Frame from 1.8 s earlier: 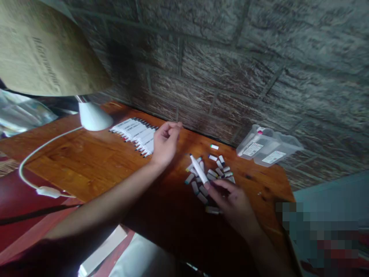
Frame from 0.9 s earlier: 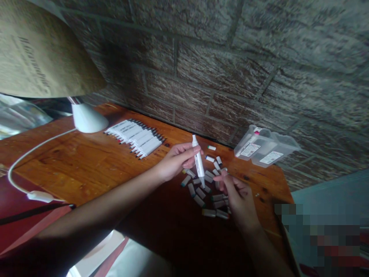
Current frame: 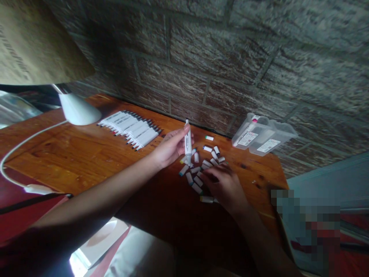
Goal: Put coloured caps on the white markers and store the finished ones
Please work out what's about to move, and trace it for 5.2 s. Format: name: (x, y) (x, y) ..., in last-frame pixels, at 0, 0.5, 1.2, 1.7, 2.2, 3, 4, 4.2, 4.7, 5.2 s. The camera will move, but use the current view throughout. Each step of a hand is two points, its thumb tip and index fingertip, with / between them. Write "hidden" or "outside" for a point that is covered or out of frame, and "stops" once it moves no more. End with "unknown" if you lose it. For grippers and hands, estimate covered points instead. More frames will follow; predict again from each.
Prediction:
white marker with purple ink: (188, 142) (192, 144) (196, 148) (193, 137) (198, 142) (201, 151) (232, 156) (230, 156) (221, 158) (214, 162)
white cap with purple end: hidden (206, 166) (222, 159) (211, 161) (212, 161) (212, 171) hidden hidden hidden hidden
left hand: (191, 126)/(192, 136) (196, 136)/(200, 140) (200, 138)/(203, 141) (191, 127)/(194, 129) (199, 135)/(201, 136) (202, 144)/(205, 149) (197, 163)/(196, 166) (195, 166)/(194, 170) (203, 148)/(204, 140) (200, 139)/(199, 136)
right hand: (202, 176)/(202, 177) (206, 171)/(207, 173) (227, 160)/(230, 158) (209, 166)/(211, 160) (209, 165)/(211, 159) (208, 168)/(206, 160) (233, 154)/(224, 165) (230, 155)/(222, 163) (222, 160)/(216, 170) (212, 167)/(210, 174)

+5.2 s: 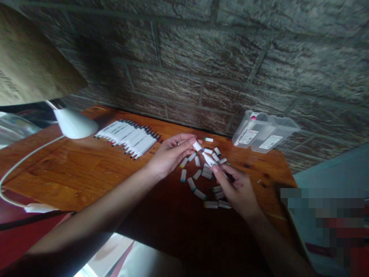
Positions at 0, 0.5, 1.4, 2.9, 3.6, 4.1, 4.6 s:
white marker with purple ink: (214, 165) (216, 168) (202, 184) (219, 166) (222, 161) (224, 159) (225, 154)
white cap with purple end: (197, 145) (204, 155) (190, 179) hidden hidden hidden hidden
left hand: (198, 142)/(197, 139) (204, 152)/(204, 148) (200, 150)/(211, 174) (186, 268)/(192, 247) unknown
right hand: (213, 170)/(212, 177) (213, 171)/(211, 177) (200, 189)/(198, 190) (217, 169)/(217, 169) (220, 165)/(219, 167) (224, 163)/(221, 166) (224, 165)/(221, 157)

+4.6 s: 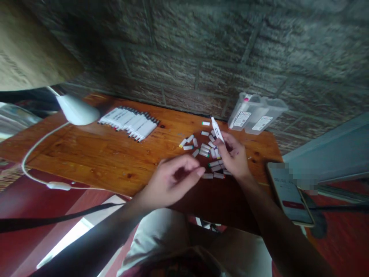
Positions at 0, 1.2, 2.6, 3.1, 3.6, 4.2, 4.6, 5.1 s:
white marker with purple ink: (218, 132) (175, 114) (186, 131) (188, 129) (192, 132) (199, 142) (199, 141) (204, 153)
white cap with purple end: hidden hidden (185, 144) (196, 138) (201, 139) (184, 149) (186, 150) (190, 151)
white cap with purple end: hidden hidden (212, 140) (207, 142) (211, 143) (222, 132) (222, 133) (222, 154)
left hand: (201, 174)/(197, 178) (181, 110)/(183, 118) (184, 123)/(191, 126) (186, 126)/(193, 127) (190, 131)/(194, 130) (198, 145)/(200, 149) (198, 143)/(201, 145) (203, 158)/(208, 157)
right hand: (217, 141)/(215, 135) (218, 141)/(216, 139) (213, 143)/(214, 137) (212, 142)/(210, 139) (211, 146)/(211, 135) (228, 134)/(228, 128) (228, 134)/(228, 128) (233, 129)/(221, 143)

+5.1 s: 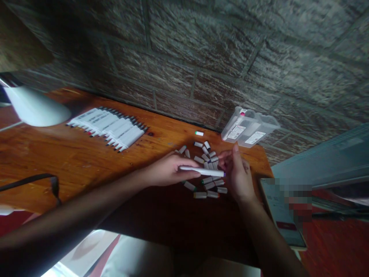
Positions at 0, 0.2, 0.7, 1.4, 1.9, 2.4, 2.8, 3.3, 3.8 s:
white marker with purple ink: (199, 171) (203, 180) (204, 165) (200, 148) (194, 154) (198, 154) (201, 152) (196, 150) (200, 155)
white cap with purple end: (183, 168) (184, 167) (187, 166) (176, 145) (181, 144) (193, 148) (188, 146) (178, 132) (194, 134)
white cap with purple end: (220, 174) (222, 183) (223, 165) (225, 150) (206, 163) (202, 161) (213, 158) (213, 167) (205, 176)
left hand: (198, 177)/(203, 175) (201, 184)/(206, 183) (200, 173)/(205, 166) (192, 151)/(190, 143) (190, 156)/(192, 147) (189, 157)/(194, 149) (189, 154)/(191, 150) (180, 137)/(182, 131) (186, 143)/(188, 136)
right hand: (233, 147)/(219, 160) (234, 147)/(220, 166) (227, 149)/(219, 161) (225, 153)/(225, 147) (203, 165)/(203, 159) (203, 166)/(203, 159) (211, 161)/(212, 156) (206, 169)/(206, 158) (204, 164)/(200, 166)

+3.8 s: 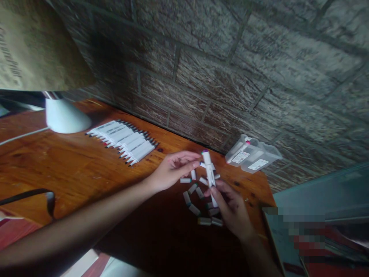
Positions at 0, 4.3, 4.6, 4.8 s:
white marker with purple ink: (210, 178) hidden hidden (233, 176)
left hand: (201, 166)/(202, 159) (190, 165)/(190, 164) (193, 168)/(195, 168) (194, 168)/(195, 167)

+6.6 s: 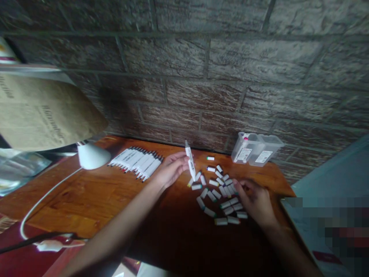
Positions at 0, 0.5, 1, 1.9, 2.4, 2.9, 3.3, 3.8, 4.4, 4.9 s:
white marker with green ink: (190, 162) (196, 166) (196, 168) (212, 183) (244, 171) (245, 176) (246, 181) (244, 179) (247, 180) (253, 192)
white cap with green end: (212, 196) (212, 196) (212, 196) (212, 196) (212, 196) (216, 189) (219, 183) (217, 182) (216, 179) (227, 196)
left hand: (192, 160)/(193, 158) (195, 166)/(198, 159) (197, 165)/(196, 162) (216, 192)/(213, 183) (205, 173)/(205, 171) (216, 201)/(222, 200) (217, 190)/(223, 183) (218, 189)/(217, 180) (217, 186)/(215, 178) (224, 204)/(226, 199)
right hand: (235, 182)/(237, 189) (234, 184)/(232, 186) (231, 189)/(230, 189) (217, 199)/(226, 200) (242, 180)/(240, 176) (241, 182)/(241, 178) (246, 180)/(243, 180) (248, 180)/(245, 176) (248, 178)/(247, 175) (240, 183)/(239, 191)

